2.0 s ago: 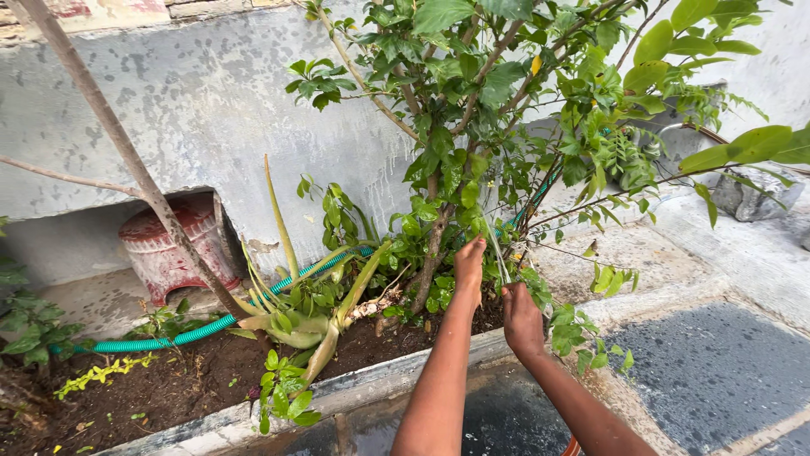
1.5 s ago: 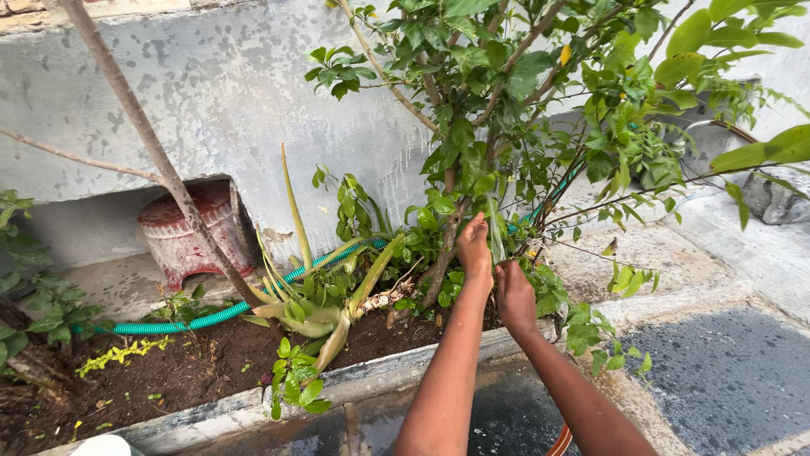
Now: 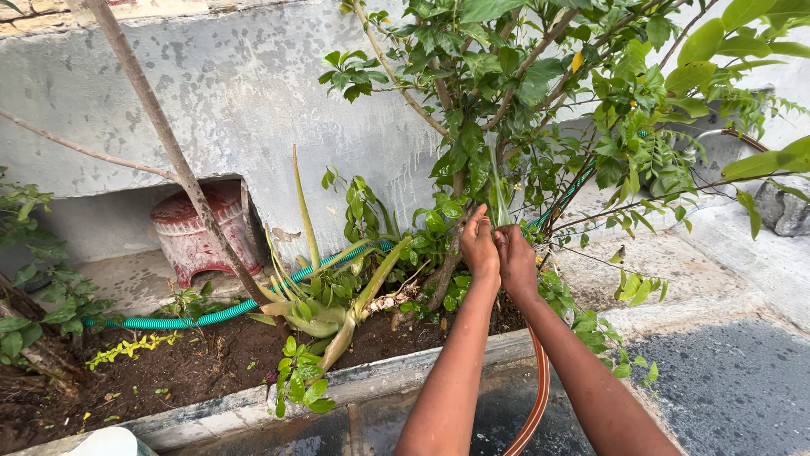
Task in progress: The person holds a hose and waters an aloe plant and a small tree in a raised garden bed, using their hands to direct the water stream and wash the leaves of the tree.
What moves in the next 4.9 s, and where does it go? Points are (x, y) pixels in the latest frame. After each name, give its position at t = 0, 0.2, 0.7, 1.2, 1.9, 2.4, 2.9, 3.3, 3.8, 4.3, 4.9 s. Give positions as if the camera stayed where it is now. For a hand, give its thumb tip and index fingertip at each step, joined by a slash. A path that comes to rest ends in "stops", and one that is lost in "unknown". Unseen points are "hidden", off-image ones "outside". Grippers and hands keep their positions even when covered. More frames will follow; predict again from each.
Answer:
orange striped garden hose: (543, 380) (541, 380) (541, 379) (530, 378) (510, 394) (504, 397) (504, 360) (476, 319) (469, 311) stops
left hand: (485, 220)/(483, 207) (485, 219)/(484, 204) (486, 211)/(484, 195) (478, 202)/(466, 185) (432, 196)/(414, 178) (423, 192)/(404, 176) (446, 184)/(429, 158) (426, 175)/(399, 152) (451, 185)/(399, 151) (447, 183)/(399, 146) (454, 182)/(406, 147)
right hand: (497, 234)/(502, 232) (494, 235)/(501, 233) (491, 244)/(496, 238) (471, 242)/(483, 230) (438, 213)/(439, 213) (416, 222)/(423, 197) (445, 190)/(439, 197) (411, 165)/(417, 167) (409, 152)/(418, 155) stops

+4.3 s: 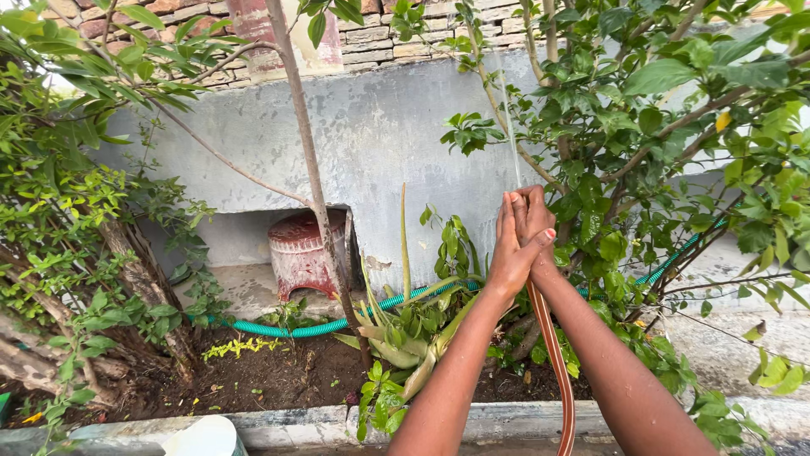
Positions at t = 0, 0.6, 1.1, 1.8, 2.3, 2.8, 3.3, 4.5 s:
left hand: (552, 232)/(503, 193) (560, 232)/(510, 194) (560, 234)/(510, 197) (542, 232)/(493, 198) (526, 219)/(478, 190) (531, 236)/(484, 209) (532, 232)/(483, 208) (560, 244)/(513, 195)
right hand: (513, 194)/(519, 198) (517, 195)/(521, 200) (518, 199)/(519, 203) (500, 199)/(504, 203) (482, 194)/(486, 194) (489, 211)/(493, 213) (493, 214)/(492, 215) (520, 210)/(518, 199)

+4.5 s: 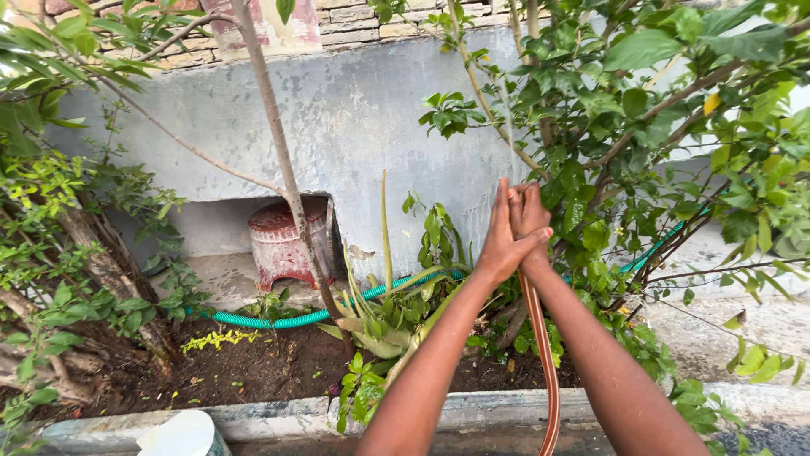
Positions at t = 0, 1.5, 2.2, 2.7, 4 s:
orange striped garden hose: (548, 365) (578, 407) (613, 425) (623, 429) outside
left hand: (548, 231)/(500, 181) (574, 236)/(540, 195) (604, 244)/(568, 206) (615, 240)/(579, 202) (691, 378)/(685, 383)
right hand: (506, 197)/(505, 185) (525, 255)/(533, 247) (584, 269)/(592, 260) (604, 264)/(608, 265) (672, 205)/(671, 210)

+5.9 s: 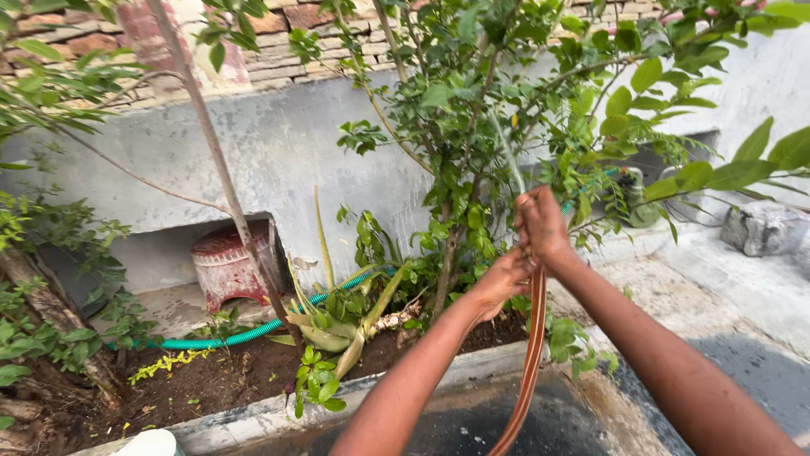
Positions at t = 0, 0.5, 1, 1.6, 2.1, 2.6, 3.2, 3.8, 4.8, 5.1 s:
orange striped garden hose: (534, 348) (521, 357) (520, 364) (520, 376) (536, 411) (546, 422) (550, 434) (567, 450) outside outside
left hand: (538, 266)/(544, 251) (550, 252)/(550, 260) (546, 260)/(545, 270) (531, 272)/(535, 281) (532, 307)/(535, 316) (527, 327)/(534, 331) (534, 327)/(540, 333) (545, 349)/(551, 347) (551, 348)/(559, 351) (561, 352)/(568, 354)
right hand: (523, 199)/(524, 202) (528, 161)/(528, 168) (524, 169)/(524, 176) (507, 193)/(508, 199) (497, 241)/(498, 245) (484, 265)/(488, 269) (494, 267)/(498, 270) (499, 296)/(504, 299) (518, 289)/(521, 293) (519, 299)/(523, 303)

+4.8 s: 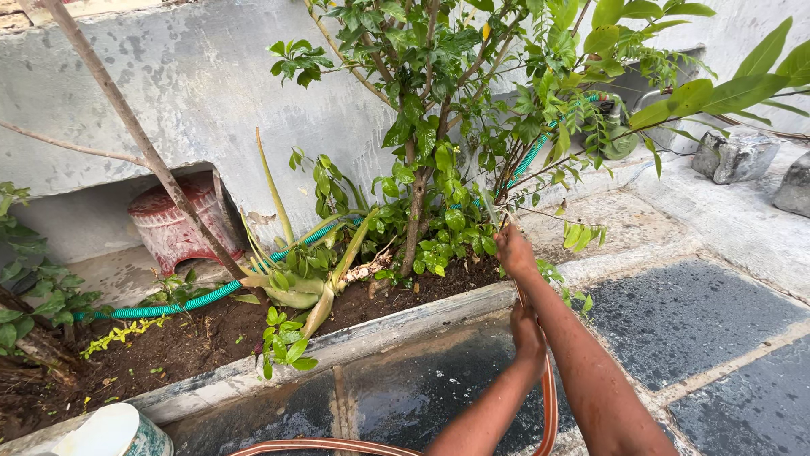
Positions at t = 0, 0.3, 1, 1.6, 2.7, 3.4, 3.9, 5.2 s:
orange striped garden hose: (549, 403) (559, 405) (561, 412) (561, 407) (588, 389) (590, 385) (594, 393) (595, 408)
left hand: (533, 298)/(542, 300) (543, 301)/(551, 302) (560, 300)/(557, 301) (544, 295)/(544, 294) (507, 232)/(492, 229) (511, 230)/(495, 225) (513, 238)/(501, 232) (467, 236)/(465, 238)
right hand: (498, 234)/(501, 238) (498, 245)/(503, 249) (494, 249)/(497, 254) (488, 249)/(492, 254) (514, 272)/(517, 276) (522, 274)/(528, 274) (531, 274)/(539, 276) (517, 295)/(524, 294)

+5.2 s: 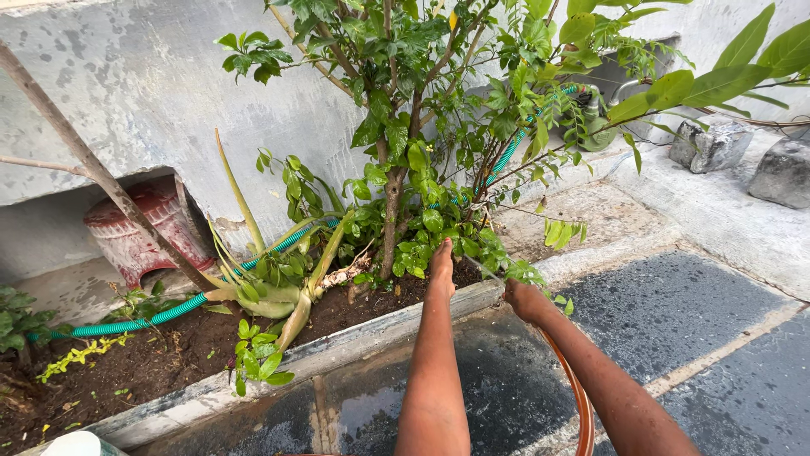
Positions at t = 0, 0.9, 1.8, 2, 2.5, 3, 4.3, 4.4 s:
orange striped garden hose: (583, 405) (579, 402) (575, 412) (575, 423) (565, 415) (603, 398) (634, 413) (629, 413)
left hand: (449, 235)/(447, 236) (452, 246)/(450, 249) (432, 256)/(430, 267) (426, 258)/(424, 268) (443, 250)/(437, 252) (516, 250)/(504, 245) (518, 283)/(520, 283) (514, 281)/(520, 281)
right hand: (501, 293)/(509, 291) (498, 284)/(504, 286) (479, 288)/(484, 292) (461, 301)/(466, 300) (460, 301)/(467, 298) (535, 283)/(539, 288) (566, 320)/(572, 330) (560, 320)/(567, 331)

